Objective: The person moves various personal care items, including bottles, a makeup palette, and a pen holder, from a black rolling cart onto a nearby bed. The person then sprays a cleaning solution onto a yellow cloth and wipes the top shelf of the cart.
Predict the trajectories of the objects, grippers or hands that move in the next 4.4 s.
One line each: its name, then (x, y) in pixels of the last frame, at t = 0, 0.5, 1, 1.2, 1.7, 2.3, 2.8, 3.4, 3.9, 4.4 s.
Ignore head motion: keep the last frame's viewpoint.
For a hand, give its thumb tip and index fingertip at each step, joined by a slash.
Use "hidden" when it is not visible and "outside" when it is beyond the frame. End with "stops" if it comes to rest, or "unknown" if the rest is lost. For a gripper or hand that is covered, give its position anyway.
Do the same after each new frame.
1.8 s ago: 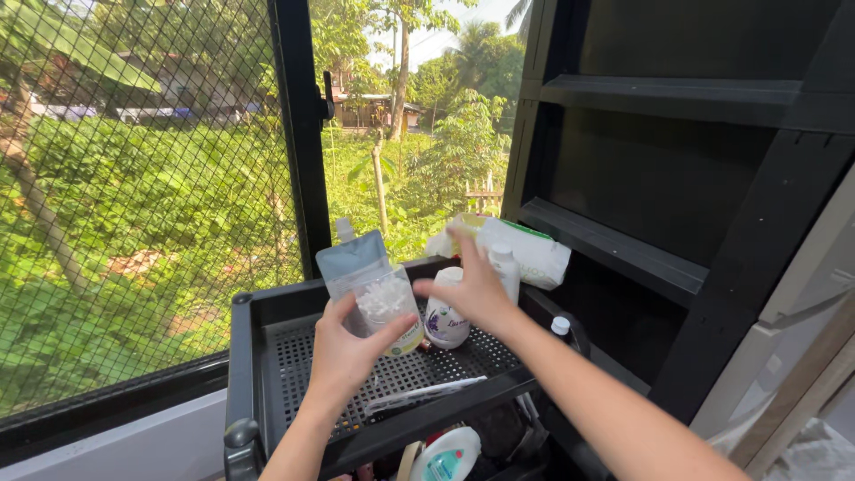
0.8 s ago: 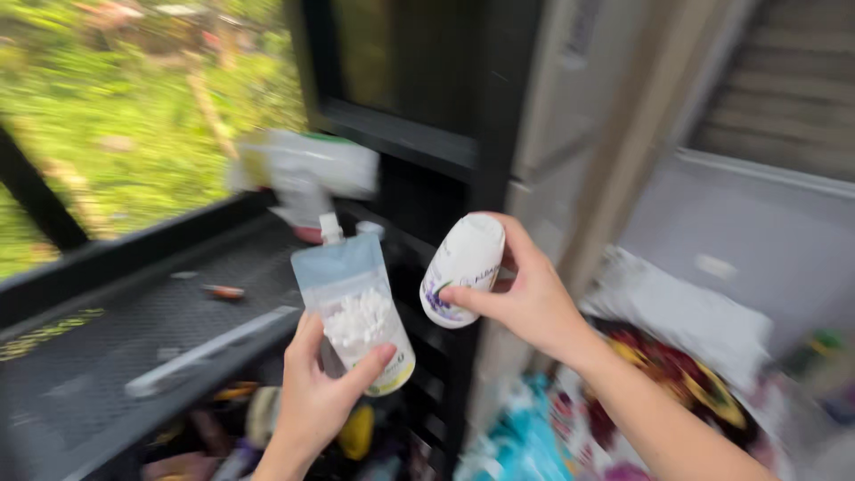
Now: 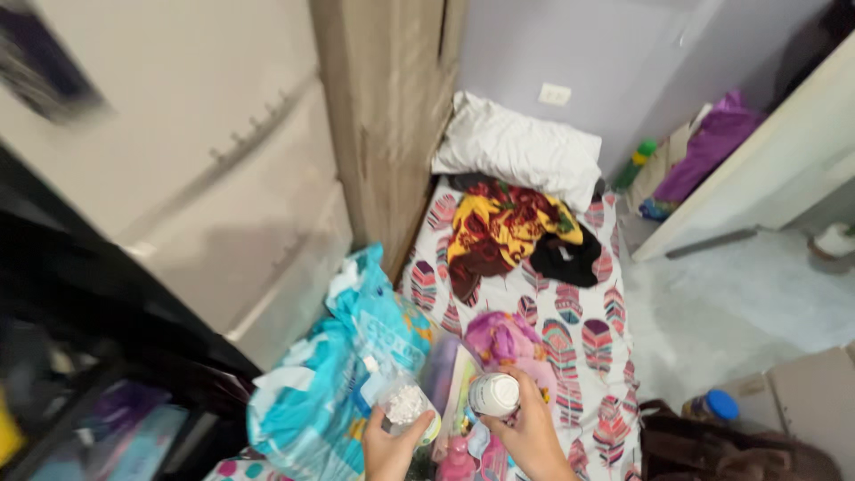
blue spouted refill pouch: (381, 389) (439, 378) (447, 394) (453, 397) (453, 397) hidden hidden hidden hidden hidden
clear tub of cotton swabs: (410, 410) (459, 398) (463, 402) (476, 399) (476, 399) hidden hidden hidden hidden hidden
white bottle with lavender print: (493, 394) (489, 432) (486, 431) (489, 432) hidden hidden hidden hidden hidden hidden
left hand: (430, 412)/(407, 390) (462, 405)/(450, 392) (447, 424)/(427, 409) (440, 428)/(427, 406) (441, 447)/(426, 413) (337, 408)/(316, 367) outside unknown
right hand: (484, 419)/(502, 369) (486, 452)/(495, 405) (492, 449)/(502, 404) (492, 447)/(500, 407) (488, 467)/(487, 421) (356, 390)/(336, 359) outside unknown

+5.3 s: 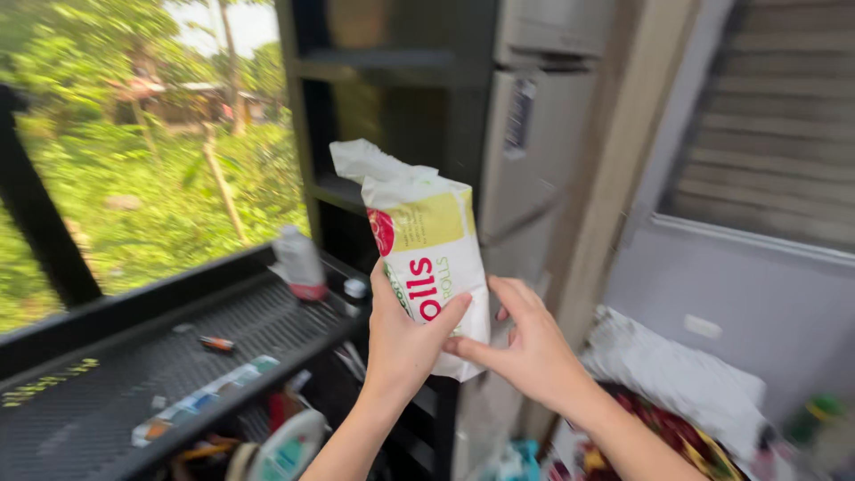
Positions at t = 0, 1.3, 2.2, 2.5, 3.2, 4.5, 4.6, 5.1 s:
white pack of cotton rolls: (421, 261) outside outside stops
white and pink powder bottle: (301, 263) (301, 263) (301, 263) (301, 263) (301, 263) (328, 291) (371, 305) (576, 412)
small dark bottle with white cap: (354, 297) (354, 297) (354, 297) (354, 297) (354, 297) (391, 287) (411, 292) (602, 402)
left hand: (465, 297)/(404, 246) outside outside/(520, 440) (512, 463)/(493, 411) (283, 339)/(272, 303) (307, 258)/(326, 248) (345, 265)/(363, 249) (609, 455)/(558, 365)
right hand: (458, 343)/(480, 276) outside (550, 473)/(547, 432) (519, 447)/(515, 406) (343, 310)/(341, 277) (359, 264)/(352, 270) (378, 275)/(378, 290) (573, 409)/(562, 390)

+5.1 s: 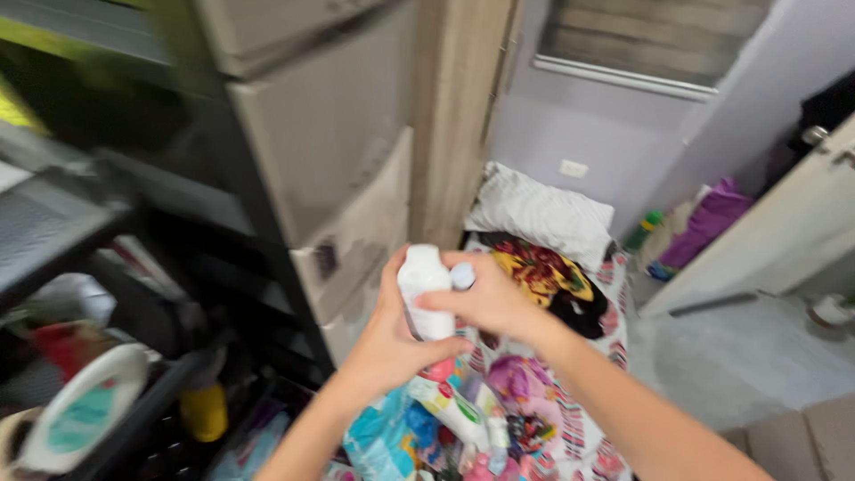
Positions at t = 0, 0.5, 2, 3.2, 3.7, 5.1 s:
white and pink powder bottle: (427, 301) (424, 375) hidden hidden hidden hidden
small dark bottle with white cap: (462, 279) (498, 350) hidden hidden hidden hidden
left hand: (460, 343)/(407, 249) (439, 377)/(419, 365) (416, 402)/(399, 383) (302, 355)/(272, 314) outside outside
right hand: (422, 300)/(413, 277) (483, 345)/(492, 345) (451, 379)/(450, 360) (347, 322)/(323, 286) outside outside

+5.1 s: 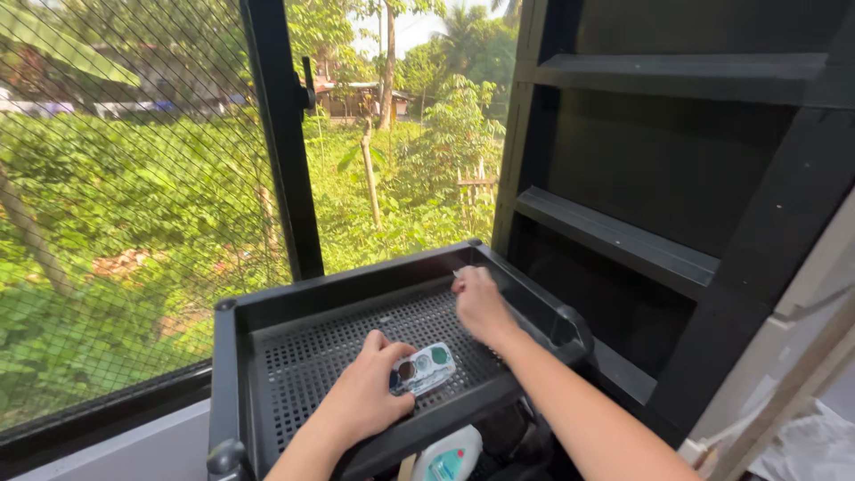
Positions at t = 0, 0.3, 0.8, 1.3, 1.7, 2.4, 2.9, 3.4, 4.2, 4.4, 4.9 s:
watercolor paint palette: (412, 373) (405, 361) (380, 347) (542, 395) outside outside outside outside outside outside outside
small white paper packet: (460, 277) (465, 277) (459, 305) (577, 370) outside outside outside hidden hidden hidden hidden
left hand: (409, 399)/(413, 354) (405, 387)/(403, 342) (400, 352)/(375, 316) (571, 388)/(530, 348) outside outside outside outside outside outside outside
right hand: (466, 288)/(459, 285) (456, 299)/(472, 281) (463, 295)/(464, 289) (603, 365)/(578, 349) outside outside outside outside outside outside outside

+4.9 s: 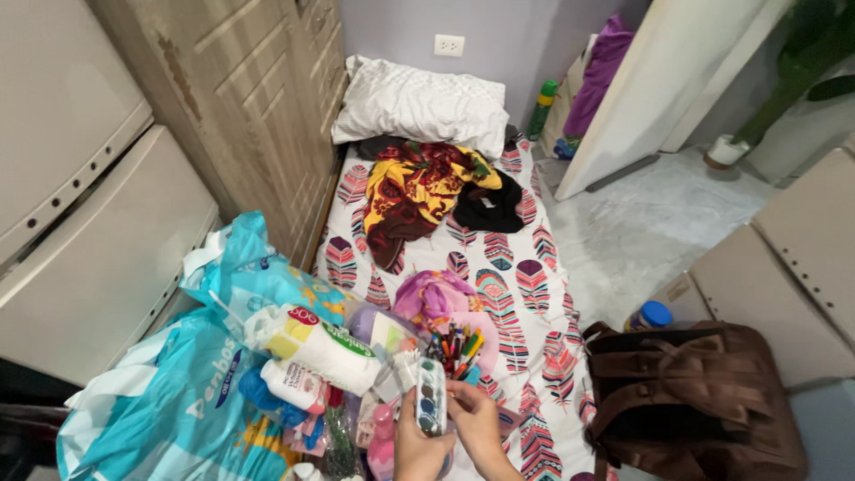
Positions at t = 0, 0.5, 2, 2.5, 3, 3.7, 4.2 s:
watercolor paint palette: (430, 398) (371, 389) hidden hidden hidden hidden hidden
orange and black battery: hidden (440, 403) (446, 383) (640, 382) (815, 330) outside outside
left hand: (453, 433)/(424, 385) (381, 420)/(356, 380) (430, 398)/(429, 371) (602, 384)/(604, 353) (747, 341)/(758, 299) outside outside
right hand: (446, 398)/(441, 387) (446, 407)/(445, 394) (453, 399)/(456, 374) (687, 426)/(691, 390) outside outside outside

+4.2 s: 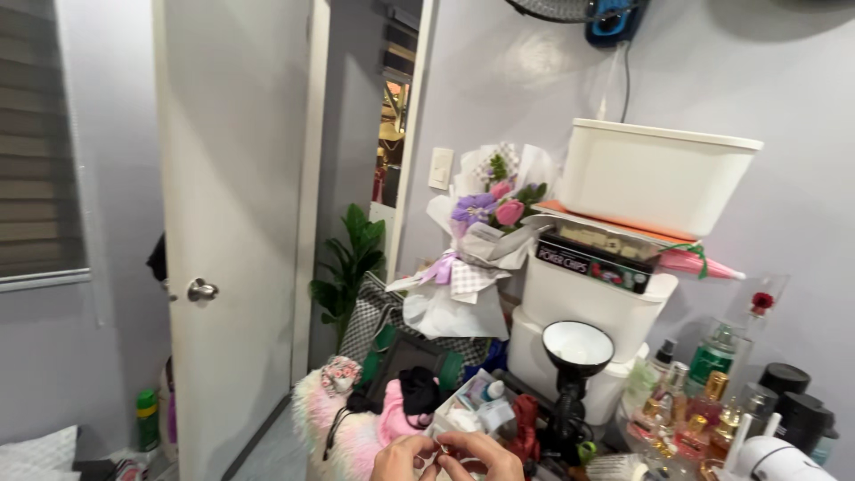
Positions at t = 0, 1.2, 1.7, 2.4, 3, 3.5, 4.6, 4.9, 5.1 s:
left hand: (433, 466)/(434, 445) (482, 467)/(484, 445) (474, 467)/(478, 455) unknown
right hand: (447, 459)/(445, 437) (530, 435)/(529, 423) (512, 451)/(508, 442) (496, 446)/(497, 451) (526, 441)/(523, 443) (416, 475)/(412, 452) outside unknown

